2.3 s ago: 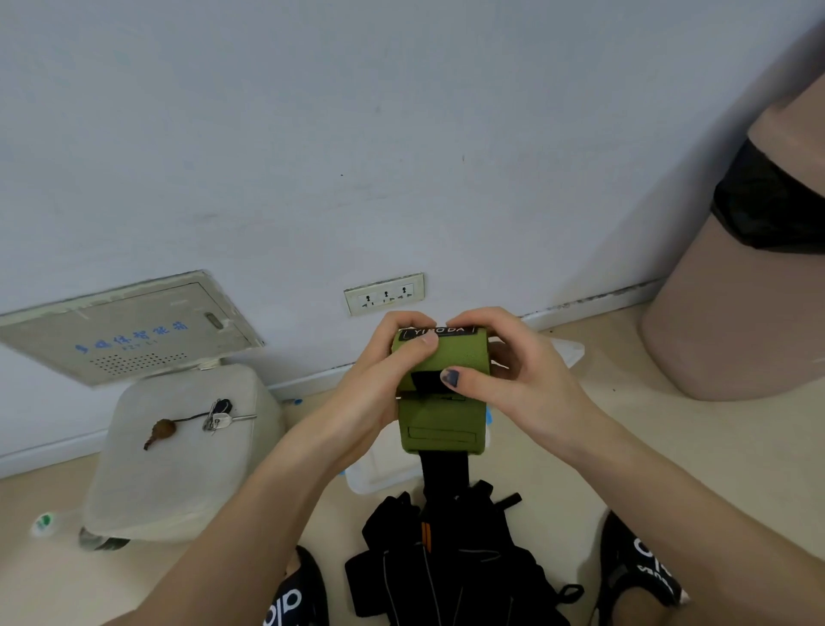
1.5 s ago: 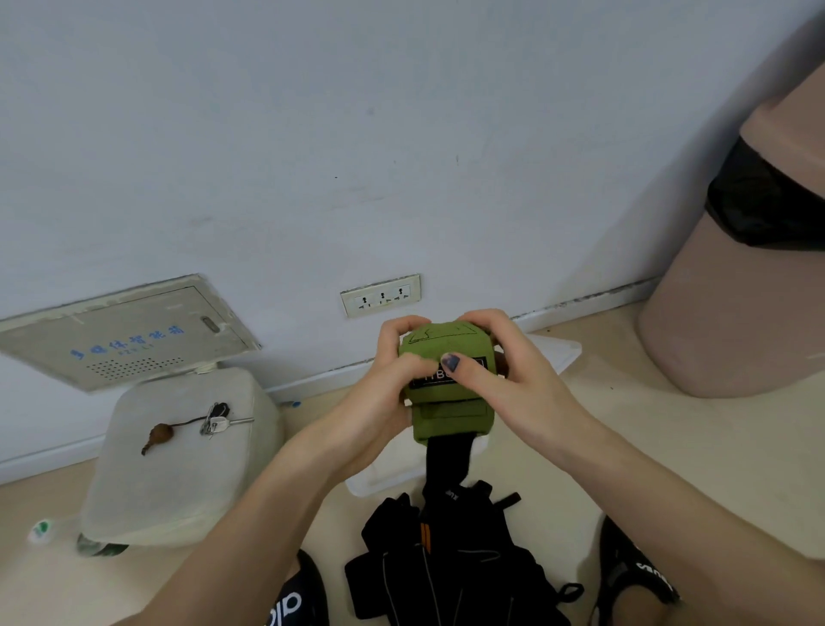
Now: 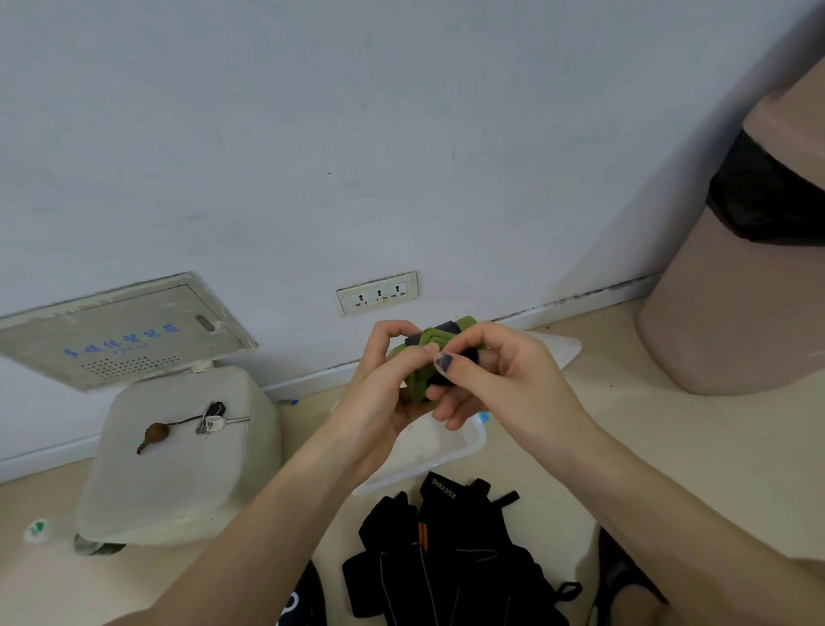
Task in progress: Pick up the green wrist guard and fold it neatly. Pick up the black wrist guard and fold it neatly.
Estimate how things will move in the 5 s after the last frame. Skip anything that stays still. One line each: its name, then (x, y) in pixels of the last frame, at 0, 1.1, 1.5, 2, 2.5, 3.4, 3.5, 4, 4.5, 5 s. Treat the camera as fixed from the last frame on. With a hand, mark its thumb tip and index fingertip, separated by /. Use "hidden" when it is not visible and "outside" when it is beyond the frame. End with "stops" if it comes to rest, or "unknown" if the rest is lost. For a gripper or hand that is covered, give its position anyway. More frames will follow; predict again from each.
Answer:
green wrist guard: (432, 355) (423, 368) (448, 396) (517, 479) (544, 472) (551, 483) stops
black wrist guard with grey trim: (441, 581) (441, 581) (441, 581) (441, 581) (441, 581) (461, 619) (460, 624) outside (446, 602) (412, 608)
left hand: (434, 351)/(425, 337) (408, 326)/(408, 341) (452, 349)/(438, 367) (508, 435)/(507, 450) (458, 531)/(468, 534) (431, 624)/(440, 598) outside/(438, 607) outside/(419, 617) (408, 599)/(416, 576) (382, 586)/(409, 560)
right hand: (443, 361)/(443, 365) (440, 348)/(453, 323) (465, 387)/(461, 353) (532, 517)/(526, 467) (549, 496)/(555, 469) (477, 624)/(497, 610) (484, 625)/(494, 617) (485, 609)/(473, 619) (497, 592)/(492, 560) (451, 617)/(443, 602)

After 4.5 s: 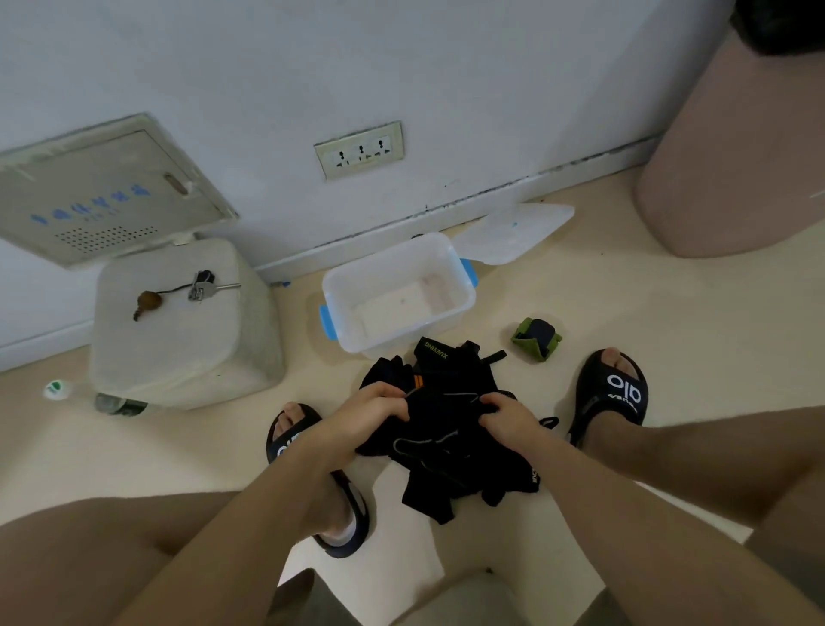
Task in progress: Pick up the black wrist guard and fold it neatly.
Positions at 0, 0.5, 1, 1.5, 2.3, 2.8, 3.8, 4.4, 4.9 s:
black wrist guard with grey trim: (438, 426) (408, 433) (394, 439) (424, 411) (467, 323) (475, 306) (479, 259) (478, 309) (527, 250)
left hand: (403, 415)/(410, 401) (380, 408)/(403, 391) (365, 419)/(392, 397) (366, 371)/(394, 370) (418, 211)/(430, 173) (407, 187)/(415, 145) (447, 167)/(443, 136) (371, 224)/(394, 198) (439, 244)/(446, 232)
right hand: (484, 418)/(479, 398) (442, 440)/(436, 430) (443, 429)/(438, 426) (490, 347)/(483, 352) (549, 172)/(545, 164) (552, 143)/(549, 127) (493, 143)/(506, 151) (542, 125)/(546, 140) (493, 174)/(499, 187)

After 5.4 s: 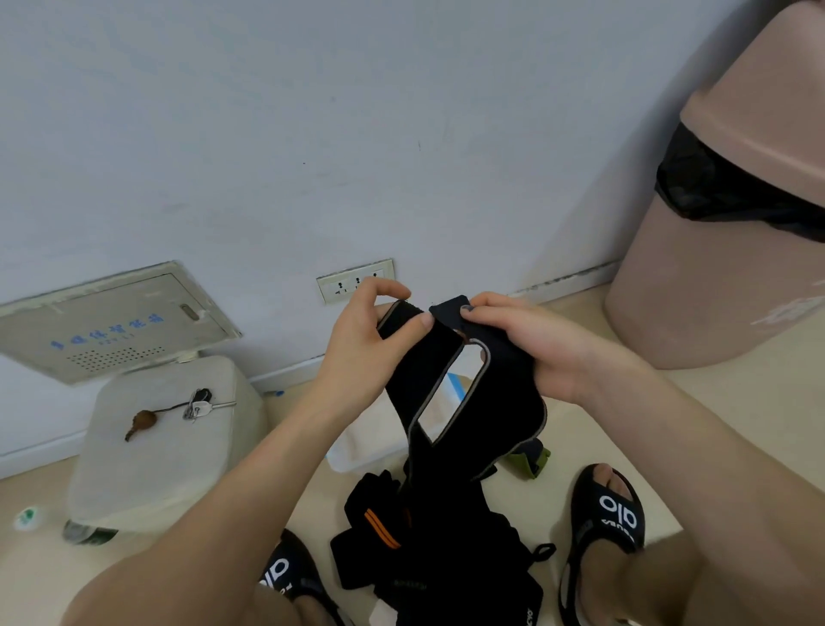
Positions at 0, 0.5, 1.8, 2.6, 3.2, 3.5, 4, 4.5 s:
black wrist guard with grey trim: (474, 413) (475, 410) (499, 387) (412, 471) (452, 417) (462, 398) (460, 387) (438, 373)
left hand: (425, 314)/(409, 297) (420, 311)/(402, 285) (426, 432)/(435, 431) (430, 444)/(451, 421) (408, 417)/(394, 414) (390, 378)/(377, 377) (336, 303)/(331, 283) (373, 319)/(390, 300)
right hand: (459, 313)/(467, 322) (457, 316)/(463, 323) (590, 262)/(585, 266) (422, 384)/(433, 398) (472, 345)/(483, 359) (488, 334)/(496, 346) (480, 330)/(485, 348) (475, 323)/(474, 334)

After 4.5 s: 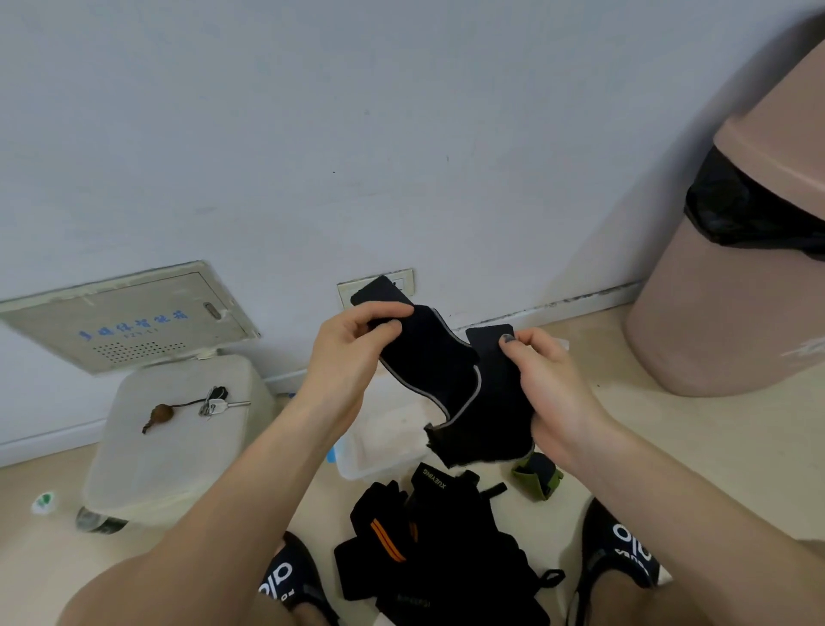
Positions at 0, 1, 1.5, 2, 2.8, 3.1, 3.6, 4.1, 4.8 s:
black wrist guard with grey trim: (458, 387) (438, 367) (439, 368) (434, 363) (432, 364) (431, 365) (412, 360) (430, 386) (420, 386)
left hand: (395, 328)/(413, 311) (404, 312)/(419, 288) (401, 296)/(432, 283) (406, 305)/(434, 285) (427, 330)/(433, 285) (421, 327)/(426, 283) (405, 312)/(402, 260) (417, 312)/(414, 268) (411, 285)/(404, 273)
right hand: (498, 339)/(496, 350) (465, 333)/(454, 342) (460, 333)/(449, 335) (458, 328)/(446, 330) (453, 332)/(442, 334) (448, 341)/(453, 339) (432, 343)/(436, 349) (438, 330)/(430, 342) (423, 358)/(410, 346)

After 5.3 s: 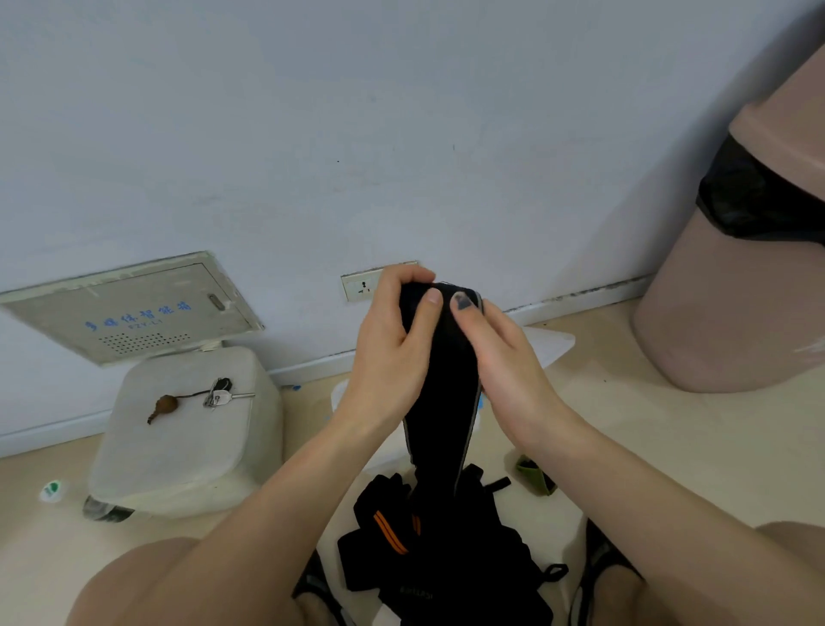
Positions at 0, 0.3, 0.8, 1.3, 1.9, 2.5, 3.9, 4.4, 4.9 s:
black wrist guard with grey trim: (443, 374) (455, 378) (472, 378) (465, 391) (469, 406) (466, 400) (472, 381) (469, 376) (457, 378)
left hand: (430, 291)/(435, 277) (434, 296)/(447, 280) (479, 323)/(475, 323) (441, 315)/(447, 322) (472, 366)/(471, 348) (456, 353)/(460, 346) (447, 346)/(450, 318) (444, 345)/(456, 339) (441, 328)/(450, 330)
right hand: (454, 301)/(430, 310) (468, 304)/(443, 313) (510, 285)/(481, 300) (472, 344)/(453, 336) (489, 363)/(470, 360) (483, 348)/(490, 317) (488, 351)/(484, 313) (489, 350)/(487, 312) (481, 333)/(479, 325)

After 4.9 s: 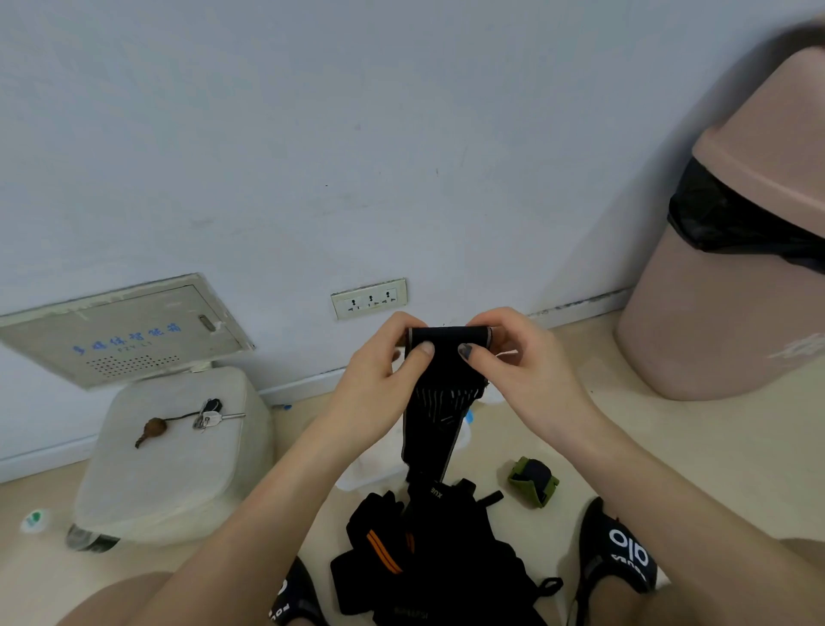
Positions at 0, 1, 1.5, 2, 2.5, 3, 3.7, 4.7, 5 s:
black wrist guard with grey trim: (443, 391) (448, 393) (448, 408) (457, 396) (451, 407) (462, 395) (463, 394) (461, 397) (432, 372)
left hand: (427, 343)/(436, 345) (427, 338)/(439, 326) (430, 345)/(444, 339) (445, 340)/(448, 333) (435, 348)/(444, 341) (443, 353)/(452, 333) (438, 348)/(444, 328) (435, 343)/(448, 332) (418, 336)/(427, 317)
right hand: (465, 347)/(463, 339) (465, 335)/(451, 329) (462, 330)/(446, 328) (465, 339)/(458, 327) (459, 339)/(443, 332) (464, 347)/(456, 333) (464, 339)/(453, 330) (456, 356)/(454, 328) (499, 289)/(487, 299)

